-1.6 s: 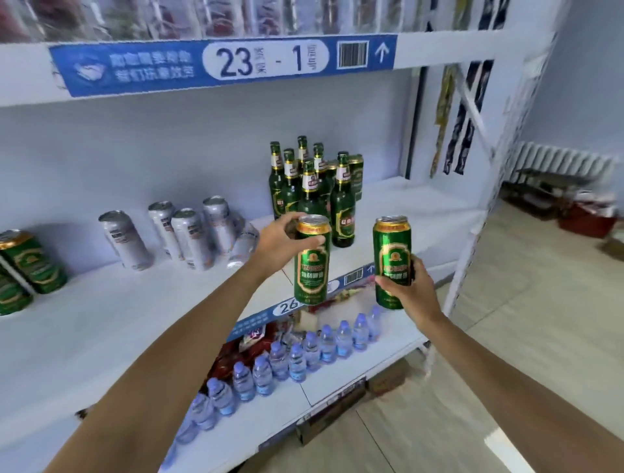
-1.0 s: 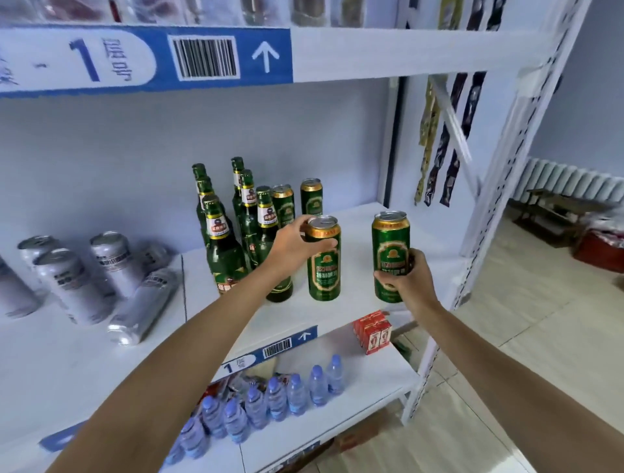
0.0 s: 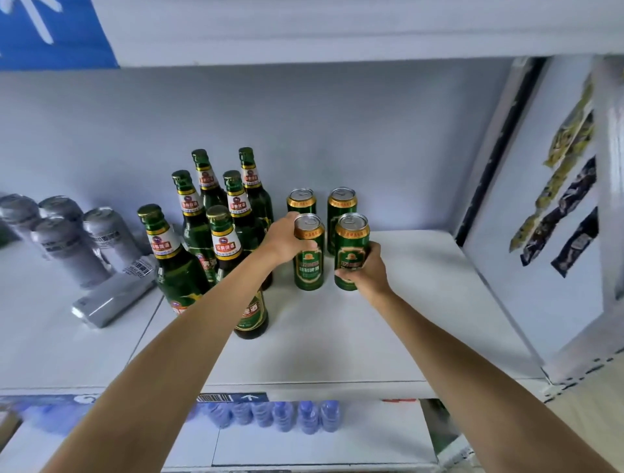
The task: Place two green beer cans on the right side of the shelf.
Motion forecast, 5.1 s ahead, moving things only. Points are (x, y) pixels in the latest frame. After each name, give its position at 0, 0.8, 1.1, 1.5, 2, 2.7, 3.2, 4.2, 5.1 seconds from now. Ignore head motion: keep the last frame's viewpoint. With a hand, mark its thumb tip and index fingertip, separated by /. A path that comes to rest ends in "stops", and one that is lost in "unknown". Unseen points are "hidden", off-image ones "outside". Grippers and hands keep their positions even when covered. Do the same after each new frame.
left hand: (317, 246)/(305, 222) (332, 240)/(305, 200) (320, 234)/(313, 216) (255, 277)/(255, 248) (5, 406)/(28, 362) outside outside outside outside
right hand: (336, 274)/(358, 249) (335, 256)/(364, 224) (352, 231)/(360, 218) (301, 275)/(310, 252) (105, 379)/(158, 356) outside outside outside outside

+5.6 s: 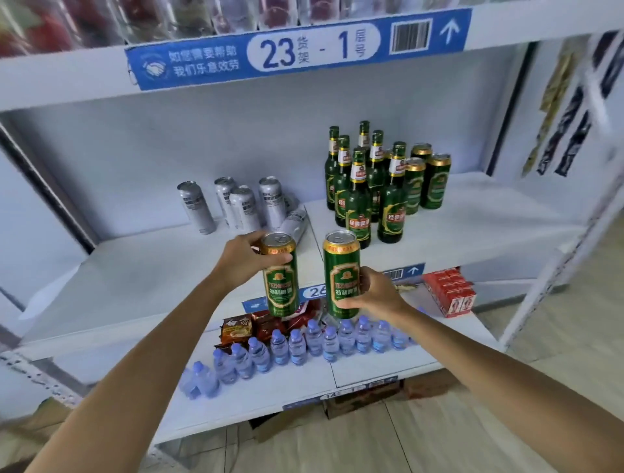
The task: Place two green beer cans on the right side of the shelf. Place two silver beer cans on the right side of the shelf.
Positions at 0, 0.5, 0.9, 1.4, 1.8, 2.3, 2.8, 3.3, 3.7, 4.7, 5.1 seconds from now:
green beer can: (280, 276) (423, 242) (432, 217) (426, 206) (433, 203) stops
green beer can: (342, 275) (482, 250) (473, 215) (453, 202) (458, 198) (456, 203) stops
silver beer can: (245, 210) (245, 210) (245, 210) (245, 210) (245, 210) (245, 210) (245, 210) (245, 210) (245, 210) (253, 221) (332, 232)
silver beer can: (293, 224) (293, 224) (293, 224) (293, 224) (293, 224) (293, 224) (293, 224) (293, 224) (288, 235) (311, 232) (411, 242)
left hand: (290, 259)/(279, 241) (455, 225)/(431, 212) (460, 202)/(440, 192) (452, 189)/(432, 179) (463, 178)/(435, 165) (427, 200)/(405, 195) (308, 253)/(291, 248) (239, 244)/(229, 242) (233, 211)/(219, 211) (260, 206)/(246, 196) (343, 217)/(335, 201)
right hand: (338, 305)/(346, 280) (489, 278)/(480, 254) (479, 236)/(476, 219) (459, 219)/(458, 204) (467, 211)/(463, 189) (456, 172)/(441, 166) (346, 237)/(343, 232) (293, 226)/(307, 227) (269, 231)/(293, 233) (301, 253)/(313, 234) (407, 268)/(417, 241)

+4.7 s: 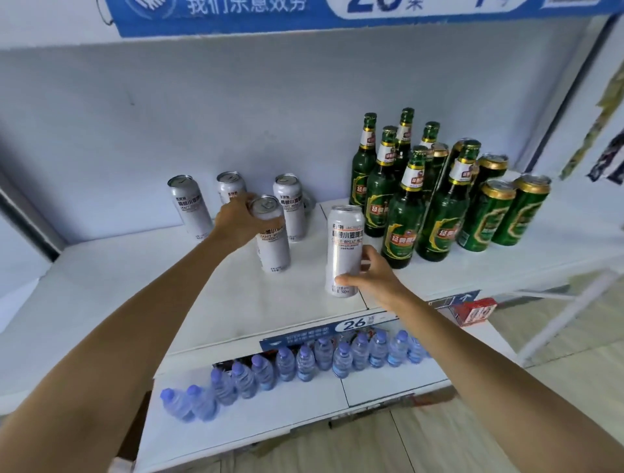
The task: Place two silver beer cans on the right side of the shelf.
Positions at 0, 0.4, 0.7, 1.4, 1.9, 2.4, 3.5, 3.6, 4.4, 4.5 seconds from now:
silver beer can: (271, 235) (387, 262) (531, 257) (591, 171) (513, 157) (497, 158) stops
silver beer can: (344, 251) (486, 275) (619, 276) outside (542, 160) (513, 159) stops
left hand: (284, 218)/(262, 202) (410, 246)/(396, 221) (574, 238)/(545, 211) outside/(595, 136) (533, 145)/(512, 134) (517, 149)/(489, 145) (573, 147)/(548, 143) (584, 156)/(559, 153) (450, 313)/(424, 302) (406, 325)/(383, 312)
right hand: (337, 281)/(348, 254) (486, 313)/(493, 275) (618, 314)/outside (618, 212)/outside (538, 181)/(541, 165) (510, 179)/(514, 162) (574, 169)/(569, 167) (587, 170)/(582, 170) (487, 290)/(468, 266) (453, 295)/(436, 268)

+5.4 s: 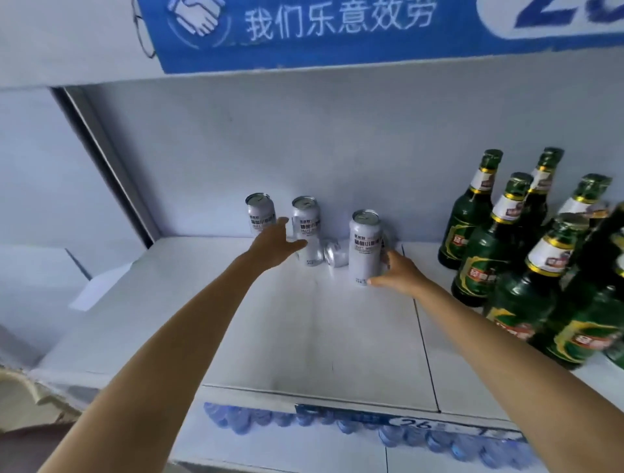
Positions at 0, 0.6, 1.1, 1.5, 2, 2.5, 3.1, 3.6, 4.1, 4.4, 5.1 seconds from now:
silver beer can: (308, 231) (305, 236) (337, 286) (428, 399) outside outside outside outside stops
silver beer can: (365, 248) (368, 256) (423, 313) (557, 406) outside outside outside outside outside stops
left hand: (306, 243)/(286, 222) (317, 220)/(299, 209) (353, 272)/(330, 248) (473, 397)/(421, 340) outside outside outside outside outside outside outside
right hand: (364, 285)/(374, 258) (355, 289)/(369, 269) (407, 358)/(416, 323) outside/(533, 405) outside outside outside outside outside outside outside/(594, 438)

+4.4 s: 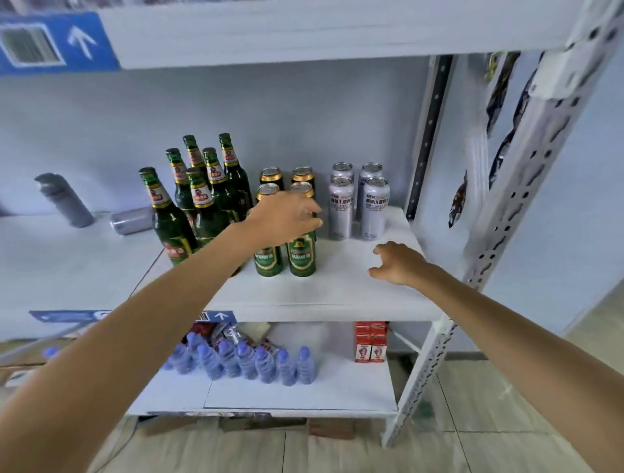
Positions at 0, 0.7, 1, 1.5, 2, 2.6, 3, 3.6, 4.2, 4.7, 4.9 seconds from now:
silver beer can: (64, 200) (64, 200) (64, 200) (64, 200) (70, 200) (65, 203) (60, 220) (69, 281) (256, 307) (344, 249) (344, 239)
silver beer can: (133, 220) (133, 220) (133, 220) (133, 220) (137, 217) (127, 204) (108, 217) (131, 275) (354, 308) (400, 243) (387, 234)
left hand: (319, 218)/(318, 212) (5, 332)/(18, 316) outside outside (42, 188)/(47, 180) (42, 188)/(54, 184) (34, 205)/(47, 197) (38, 269)/(61, 249) (256, 300)/(256, 283) (360, 239)/(353, 222) (359, 230)/(352, 218)
right hand: (369, 270)/(376, 252) (97, 315)/(126, 286) (56, 285)/(88, 263) (99, 233)/(122, 238) (119, 206)/(133, 217) (106, 216)/(135, 205) (84, 234)/(115, 216) (102, 297)/(147, 266) (324, 331)/(367, 303) (380, 264)/(414, 240) (368, 254)/(399, 232)

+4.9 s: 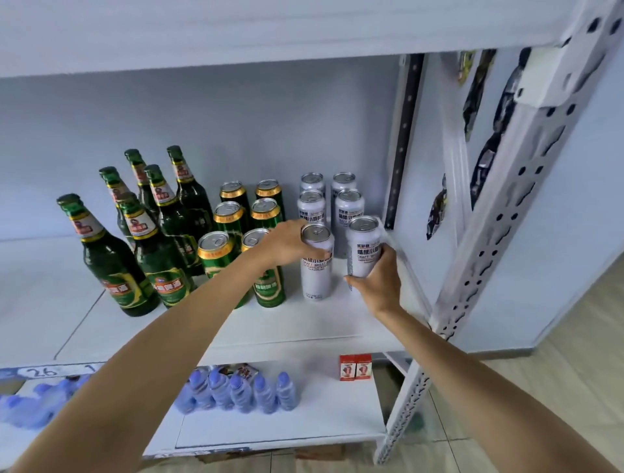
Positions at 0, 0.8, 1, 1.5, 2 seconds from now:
left hand: (330, 256)/(322, 241) (324, 251)/(315, 233) (330, 213)/(317, 206) (320, 216)/(319, 189) (311, 185)/(305, 166)
right hand: (343, 278)/(376, 251) (339, 273)/(363, 247) (364, 224)/(373, 213) (338, 209)/(342, 190) (326, 201)/(338, 176)

